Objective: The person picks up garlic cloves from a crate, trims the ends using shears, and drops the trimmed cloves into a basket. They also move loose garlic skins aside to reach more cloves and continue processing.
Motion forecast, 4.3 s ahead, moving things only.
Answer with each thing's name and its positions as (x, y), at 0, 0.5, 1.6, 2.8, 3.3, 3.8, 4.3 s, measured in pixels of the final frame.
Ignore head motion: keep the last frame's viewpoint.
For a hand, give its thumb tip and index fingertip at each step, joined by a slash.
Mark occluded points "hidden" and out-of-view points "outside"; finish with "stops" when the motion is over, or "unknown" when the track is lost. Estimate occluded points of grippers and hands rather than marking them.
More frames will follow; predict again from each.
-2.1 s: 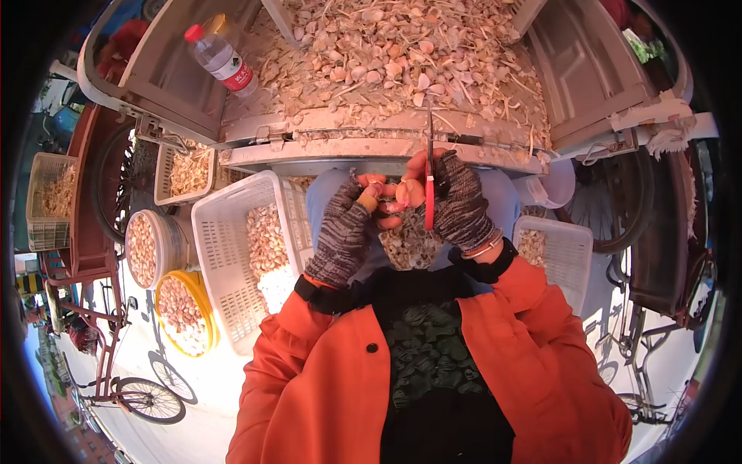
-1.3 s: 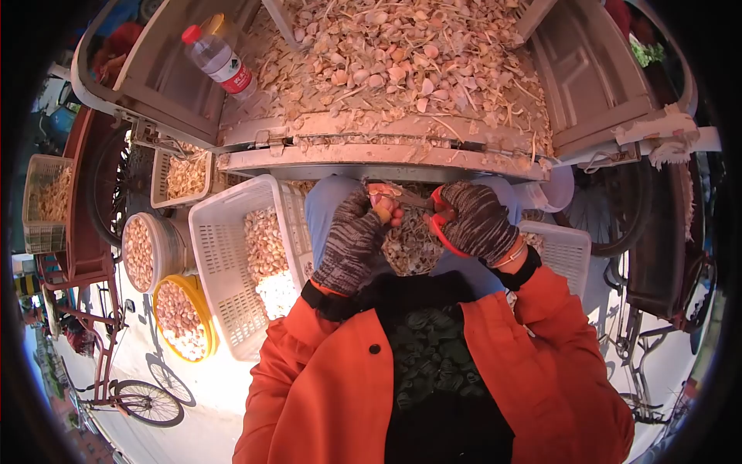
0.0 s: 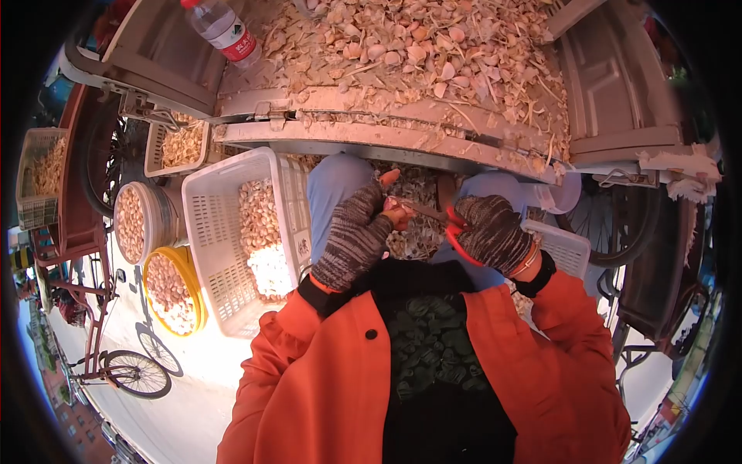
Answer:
red-handled shears: (445, 217) (443, 198) (444, 157) (440, 154) (458, 174) (478, 171) (438, 134)
garlic clove: hidden hidden hidden (316, 56) (407, 134) (293, 161) hidden
left hand: (398, 212)/(397, 177) (237, 228)/(232, 222) (336, 34)/(328, 26) (301, 50)/(313, 45) (394, 139)/(396, 129) (286, 164)/(291, 152) (334, 51)/(340, 37)
right hand: (451, 232)/(456, 216) (431, 217)/(447, 200) (435, 173)/(449, 155) (439, 170)/(444, 151) (454, 188)/(470, 168) (454, 176)/(459, 177) (427, 151)/(439, 144)

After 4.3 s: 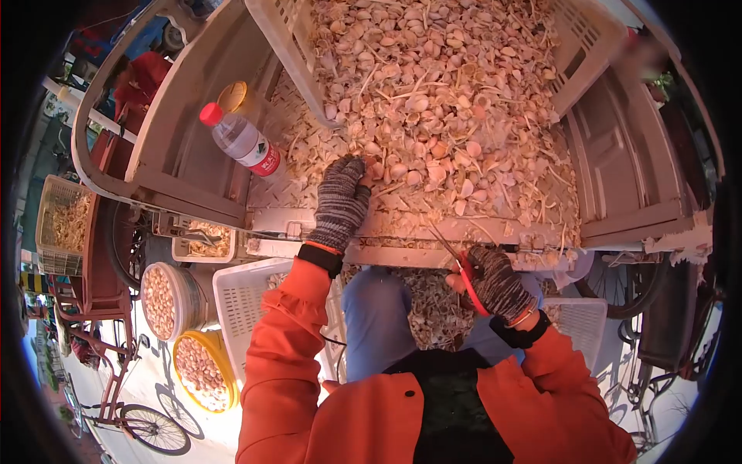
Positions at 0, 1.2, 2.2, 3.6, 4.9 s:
red-handled shears: (460, 261) (475, 301) (454, 288) (465, 255) (449, 324)
garlic clove: (376, 171) (437, 267) (407, 293) hidden hidden
left hand: (360, 180)/(365, 164) (435, 276)/(427, 255) (393, 292)/(399, 276) (348, 173)/(346, 166) (332, 282)/(340, 268)
right hand: (451, 280)/(462, 270) (472, 314)/(472, 314) (424, 312)/(431, 284) (467, 262)/(465, 248) (459, 323)/(460, 307)

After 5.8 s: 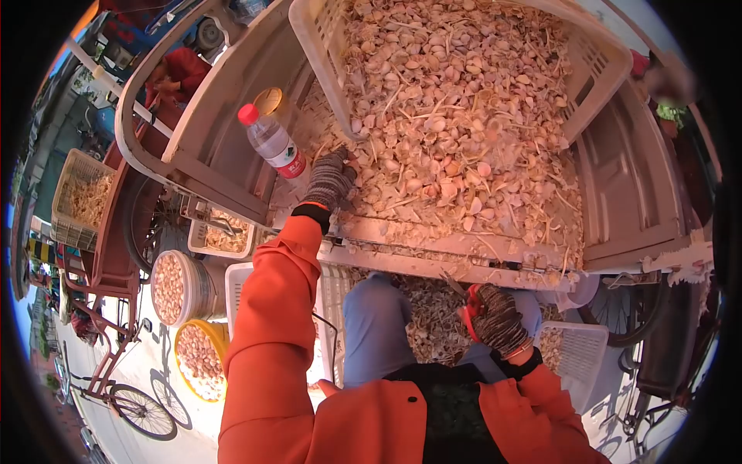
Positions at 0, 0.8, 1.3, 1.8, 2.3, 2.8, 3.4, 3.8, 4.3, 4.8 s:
red-handled shears: (468, 300) (467, 297) (481, 289) (416, 340) (491, 357) (476, 350) (459, 351) (456, 344) (481, 313) (491, 296)
garlic clove: hidden hidden (379, 191) (413, 264) (448, 345) (439, 343) (418, 335) hidden hidden hidden
left hand: (357, 176)/(350, 167) (358, 172)/(358, 163) (386, 194)/(383, 191) (410, 325)/(418, 318) (445, 350)/(452, 338) (443, 351)/(452, 337) (422, 340)/(430, 327) (283, 310)/(270, 301) (405, 189)/(406, 173) (426, 233)/(422, 219)
right hand: (469, 311)/(471, 292) (466, 308)/(468, 292) (483, 301)/(487, 284) (458, 343)/(446, 319) (491, 370)/(503, 351) (471, 359)/(481, 343) (454, 355)/(460, 344) (446, 352)/(455, 337) (471, 321)/(484, 304) (481, 312)/(494, 293)

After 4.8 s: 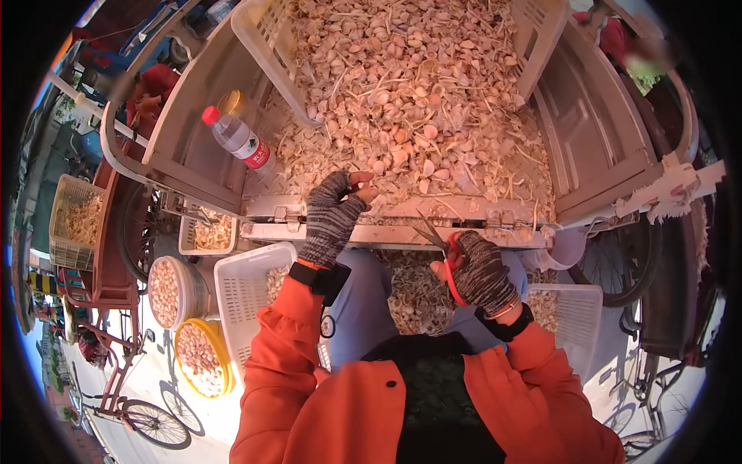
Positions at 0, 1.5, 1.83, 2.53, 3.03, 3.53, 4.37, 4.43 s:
red-handled shears: (446, 249) (452, 256) (452, 251) (448, 263) (453, 248) (404, 276) (454, 252) (458, 248)
garlic clove: hidden (354, 171) (375, 166) (400, 238) (379, 243) (334, 261) hidden hidden
left hand: (371, 194)/(367, 182) (364, 181)/(357, 171) (375, 179)/(366, 167) (402, 253)/(403, 220) (382, 256)/(380, 233) (339, 276)/(335, 251) (373, 173)/(376, 160) (375, 178)/(377, 165)
right hand: (439, 266)/(450, 246) (445, 263)/(444, 270) (442, 269)/(451, 256) (448, 275)/(459, 262) (434, 269)/(438, 273) (405, 282)/(396, 272) (454, 264)/(455, 250) (453, 261)/(458, 246)

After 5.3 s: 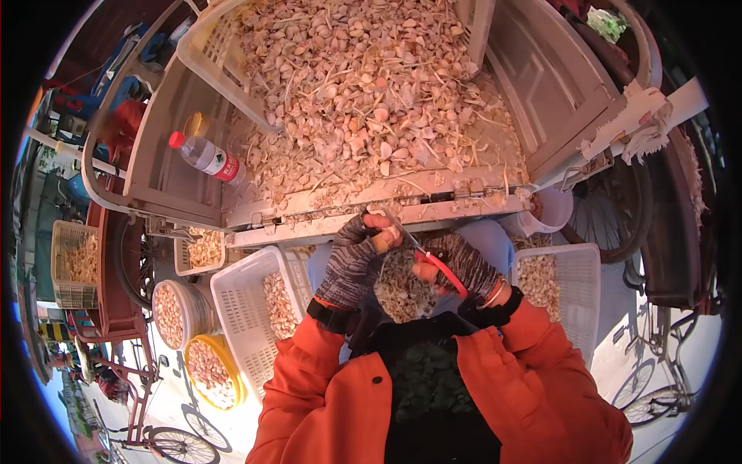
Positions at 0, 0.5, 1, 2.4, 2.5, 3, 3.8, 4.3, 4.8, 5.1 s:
red-handled shears: (424, 252) (463, 217) (444, 192) (430, 163) (427, 169) (444, 195) (407, 141) (418, 138) (439, 183) (444, 212)
garlic clove: hidden hidden hidden (404, 174) (404, 181) (405, 190) hidden hidden hidden hidden
left hand: (384, 236)/(381, 220) (381, 157)/(390, 133) (397, 161)/(401, 151) (386, 162)/(400, 167) (393, 172)/(407, 174) (397, 187)/(403, 184) (381, 157)/(385, 161) (393, 153)/(397, 148) (406, 198)/(403, 190) (407, 209)/(404, 190)
right hand: (416, 268)/(424, 263) (447, 226)/(452, 222) (445, 209)/(457, 191) (433, 176)/(439, 158) (428, 188)/(438, 162) (450, 210)/(457, 188) (410, 147)/(414, 134) (412, 146)/(420, 140) (436, 206)/(447, 183) (444, 231)/(455, 210)

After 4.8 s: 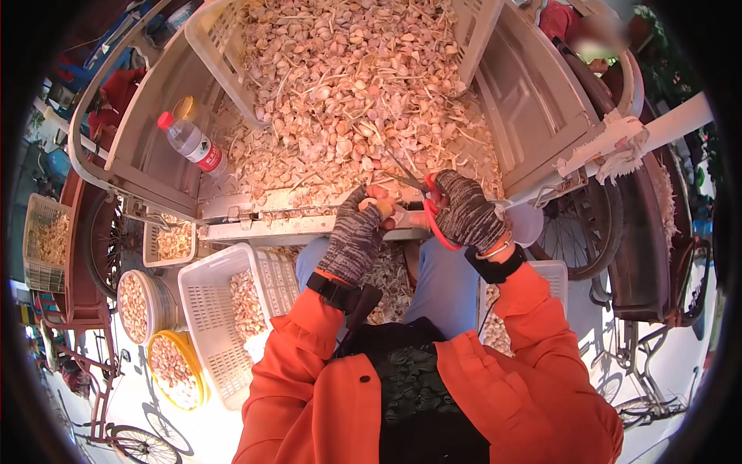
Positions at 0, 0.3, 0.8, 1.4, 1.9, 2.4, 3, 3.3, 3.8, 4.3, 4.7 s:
red-handled shears: (423, 189) (426, 218) (408, 217) (379, 157) (417, 188) (320, 267) (366, 156) (395, 146) (446, 199) (445, 211) (425, 230)
garlic clove: (387, 203) (394, 209) (361, 205) hidden hidden hidden hidden hidden hidden hidden hidden
garlic clove: hidden hidden hidden hidden (365, 184) (321, 243) hidden hidden hidden hidden hidden
garlic clove: hidden hidden hidden hidden hidden hidden hidden hidden hidden (389, 194) (386, 218)
left hand: (390, 201)/(387, 193) (391, 211)/(388, 194) (353, 210)/(360, 197) (360, 181)/(355, 166) (364, 186)/(361, 179) (310, 249)/(325, 242) (266, 244)/(253, 225) (340, 173)/(346, 163) (396, 198)/(397, 177) (379, 200)/(382, 188) (371, 222)/(378, 210)
right hand: (418, 211)/(431, 190) (424, 235)/(435, 216) (403, 231)/(404, 231) (384, 167)/(383, 153) (409, 192)/(415, 175) (334, 279)/(325, 255) (368, 164)/(374, 150) (393, 156)/(399, 142) (444, 212)/(454, 198) (444, 229)/(452, 208) (423, 247)/(429, 227)

